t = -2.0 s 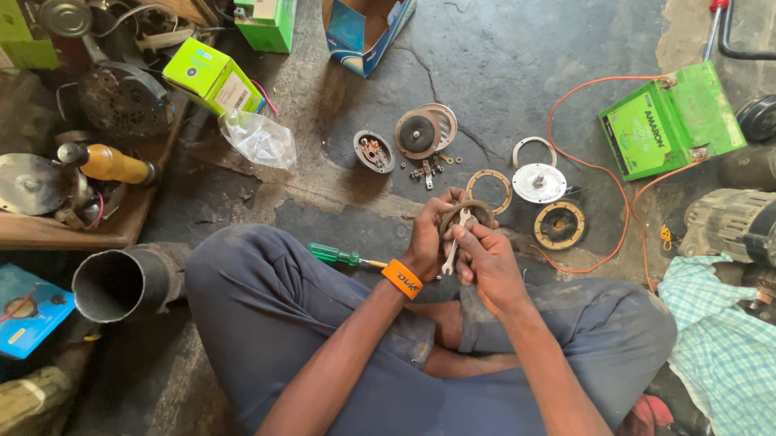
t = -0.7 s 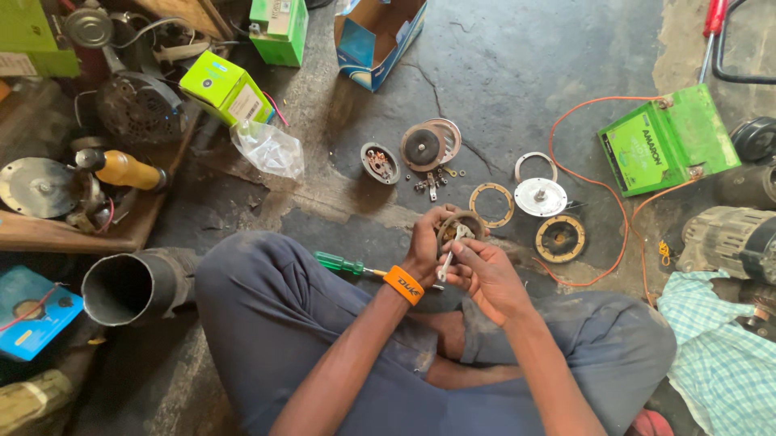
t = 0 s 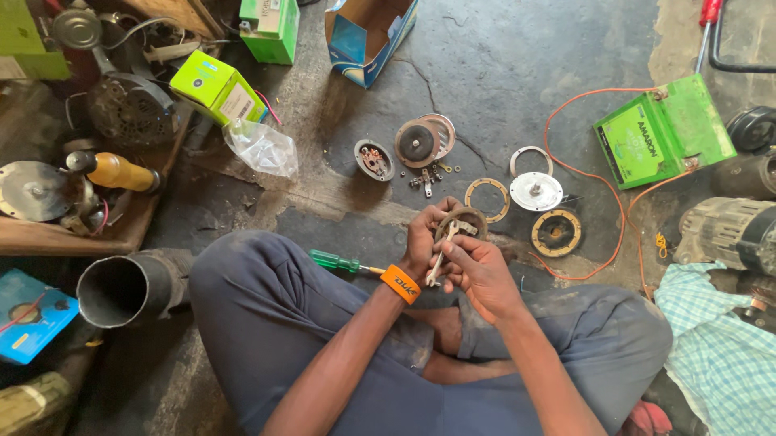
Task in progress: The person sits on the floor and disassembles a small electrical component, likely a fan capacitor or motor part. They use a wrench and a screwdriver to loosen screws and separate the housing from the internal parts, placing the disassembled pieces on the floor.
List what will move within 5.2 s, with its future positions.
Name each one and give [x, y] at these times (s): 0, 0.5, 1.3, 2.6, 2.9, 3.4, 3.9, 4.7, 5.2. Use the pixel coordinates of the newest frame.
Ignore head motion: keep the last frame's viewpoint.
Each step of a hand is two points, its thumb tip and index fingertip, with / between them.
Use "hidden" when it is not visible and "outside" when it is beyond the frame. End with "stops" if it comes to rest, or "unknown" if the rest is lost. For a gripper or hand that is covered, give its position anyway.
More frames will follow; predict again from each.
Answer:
small silver open-ended wrench: [441, 256] [454, 257] [461, 264] [456, 261] [468, 261] [466, 258] [469, 253] [462, 248] [458, 246]
rusty round metal housing: [461, 228] [460, 232] [455, 235] [458, 237] [454, 241] [454, 236] [455, 243] [447, 251] [449, 233]
left hand: [444, 214]/[456, 215] [448, 214]/[463, 219] [444, 214]/[456, 216] [447, 215]/[459, 224] [446, 217]/[455, 221] [448, 212]/[456, 220] [451, 216]/[452, 230] [443, 240]/[436, 244] [446, 202]/[448, 220]
right hand: [450, 246]/[437, 252] [456, 246]/[444, 254] [460, 257]/[448, 262] [454, 250]/[443, 258] [459, 255]/[455, 268] [462, 251]/[450, 252] [465, 251]/[454, 247] [458, 270]/[455, 262] [463, 243]/[450, 249]

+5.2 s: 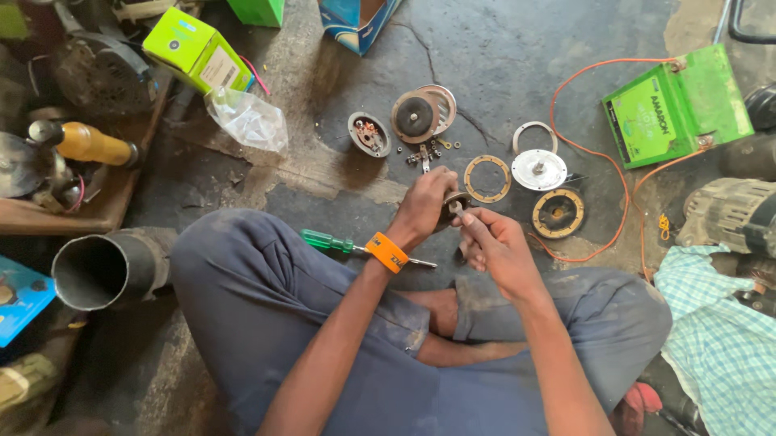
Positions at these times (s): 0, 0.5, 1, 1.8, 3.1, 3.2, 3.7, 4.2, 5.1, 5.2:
small silver open-ended wrench: [462, 220] [466, 220] [470, 219] [473, 243] [467, 244] [461, 246] [462, 243] [463, 244] [491, 209] [491, 210]
rusty round metal housing: [452, 207] [453, 219] [459, 210] [466, 206] [466, 206] [468, 206] [472, 210] [473, 209] [468, 200] [469, 200]
left hand: [450, 173]/[451, 193] [449, 196]/[445, 195] [460, 185]/[457, 188] [458, 170]/[469, 195] [461, 175]/[468, 194] [462, 176]/[470, 192] [464, 181]/[473, 197] [463, 181]/[473, 197] [458, 174]/[462, 185] [459, 176]/[461, 185]
right hand: [467, 218]/[453, 224] [466, 229]/[467, 215] [470, 216]/[460, 223] [479, 218]/[461, 225] [473, 220]/[457, 226] [474, 221]/[457, 226] [476, 220]/[458, 225] [473, 221]/[457, 227] [468, 202]/[468, 206] [469, 202]/[467, 203]

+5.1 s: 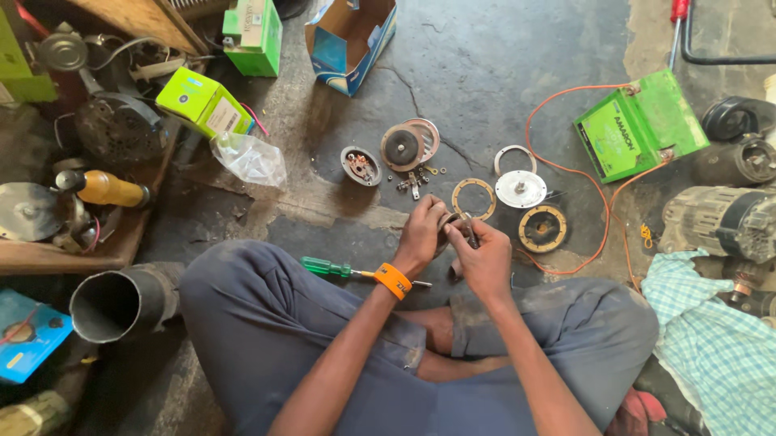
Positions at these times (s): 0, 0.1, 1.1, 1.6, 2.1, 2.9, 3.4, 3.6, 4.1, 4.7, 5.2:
small silver open-ended wrench: [470, 233] [471, 233] [467, 233] [472, 233] [474, 229] [475, 232] [472, 234] [469, 237] [487, 225] [484, 224] [495, 234]
left hand: [439, 203]/[444, 213] [440, 205]/[443, 214] [438, 204]/[440, 218] [439, 207]/[441, 218] [442, 204]/[443, 220] [440, 206]/[442, 221] [442, 207]/[442, 222] [441, 206]/[442, 221] [456, 221]/[462, 222] [462, 233]/[455, 211] [436, 215]/[429, 210]
right hand: [449, 228]/[449, 231] [450, 228]/[449, 229] [449, 228]/[449, 224] [452, 230]/[454, 224] [452, 231]/[456, 225] [451, 233]/[454, 230] [451, 232]/[451, 230] [452, 232]/[450, 225] [466, 225]/[470, 220] [469, 224]/[469, 219] [479, 238]/[480, 230]

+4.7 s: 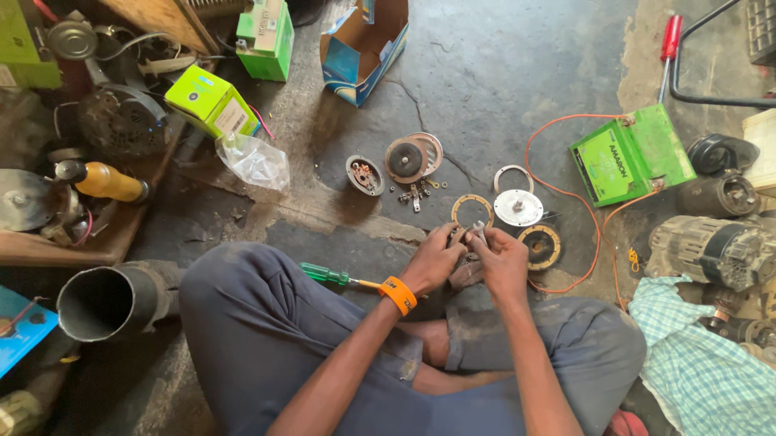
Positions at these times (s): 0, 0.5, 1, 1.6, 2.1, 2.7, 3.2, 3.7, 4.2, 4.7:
small silver open-ended wrench: [484, 239] [492, 250] [503, 236] [491, 240] [488, 237] hidden hidden hidden [428, 269] [428, 269]
rusty round metal housing: [461, 245] [443, 244] [451, 247] [455, 251] [449, 244] [447, 239] [462, 241] [438, 229] [421, 215] [418, 216]
green-handled screwdriver with yellow shaft: [354, 281] [354, 281] [354, 281] [354, 281] [354, 281] [354, 281] [354, 281] [354, 281] [367, 264] [518, 221]
left hand: [462, 246]/[455, 225] [437, 228]/[429, 223] [445, 224]/[449, 237] [442, 221]/[453, 240] [449, 234]/[447, 229] [432, 217]/[461, 228] [440, 212]/[467, 238] [416, 200]/[449, 207] [393, 186]/[433, 189] [404, 186]/[429, 193]
right hand: [469, 238]/[469, 233] [478, 252]/[479, 245] [497, 235]/[495, 232] [477, 236]/[474, 236] [479, 239]/[478, 233] [476, 247]/[468, 239] [475, 235]/[468, 222] [439, 279]/[436, 269] [409, 293]/[404, 286] [495, 226]/[495, 215]

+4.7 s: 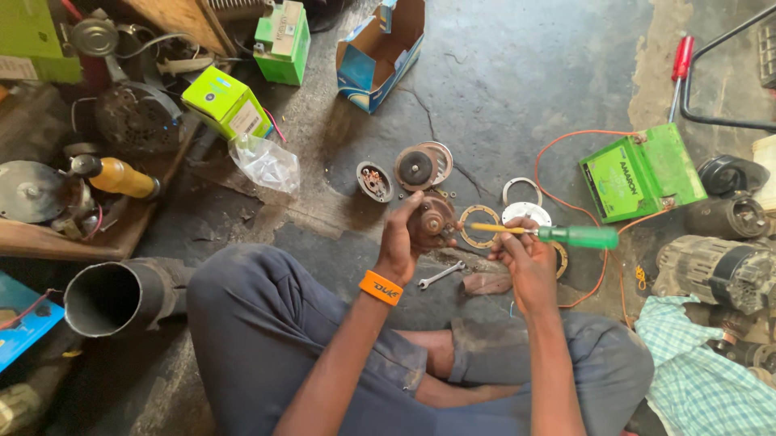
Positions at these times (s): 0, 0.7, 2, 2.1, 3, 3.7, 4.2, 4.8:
rusty round metal housing: [430, 222] [431, 225] [447, 238] [444, 234] [422, 220] stops
green-handled screwdriver with yellow shaft: [531, 231] [504, 239] [468, 236] [480, 232] [453, 253] [485, 255] [484, 256] [480, 287]
left hand: [418, 192]/[442, 200] [421, 198]/[439, 202] [449, 220]/[468, 225] [447, 213]/[465, 216] [417, 186]/[441, 203] [396, 178]/[428, 182] [398, 180]/[428, 180] [428, 201]/[443, 209]
right hand: [505, 236]/[505, 225] [477, 272]/[485, 217] [488, 247]/[473, 233] [496, 242]/[481, 231] [478, 258]/[456, 257] [509, 271]/[491, 253] [510, 272]/[491, 255] [499, 303]/[478, 291]

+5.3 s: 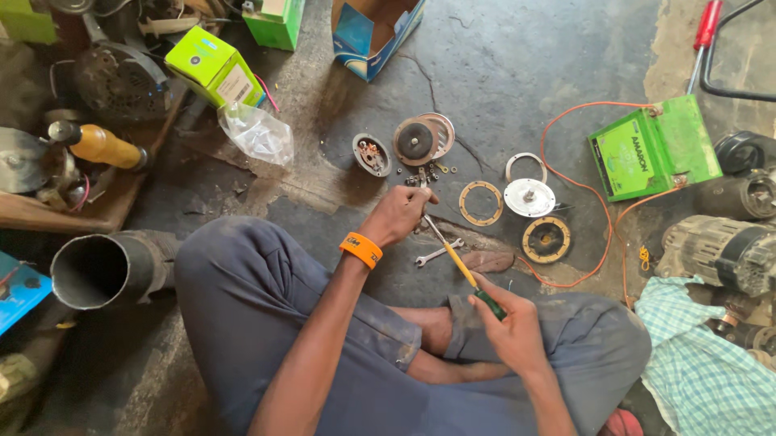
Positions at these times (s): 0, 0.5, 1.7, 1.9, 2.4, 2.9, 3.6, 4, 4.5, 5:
rusty round metal housing: [416, 210] [437, 211] [449, 227] [466, 267] [476, 316] [465, 290] hidden hidden [443, 370] [452, 240]
green-handled screwdriver with yellow shaft: [467, 274] [478, 295] [492, 310] [519, 354] [524, 334] [486, 296] [496, 325] [491, 328] [476, 367] [553, 346]
left hand: [427, 192]/[434, 206] [452, 195]/[464, 205] [466, 211]/[477, 225] [484, 254]/[496, 268] [502, 283]/[524, 300] [484, 251]/[485, 276] [491, 342]/[461, 352] [490, 343]/[457, 350] [487, 377]/[459, 374] [450, 197]/[495, 216]
right hand: [472, 298]/[477, 269] [502, 307]/[476, 298] [501, 344]/[505, 315] [540, 393]/[524, 364] [540, 368]/[521, 349] [505, 333]/[476, 334] [581, 308]/[569, 283] [547, 323]/[533, 299] [526, 364]/[504, 360] [577, 379]/[560, 359]

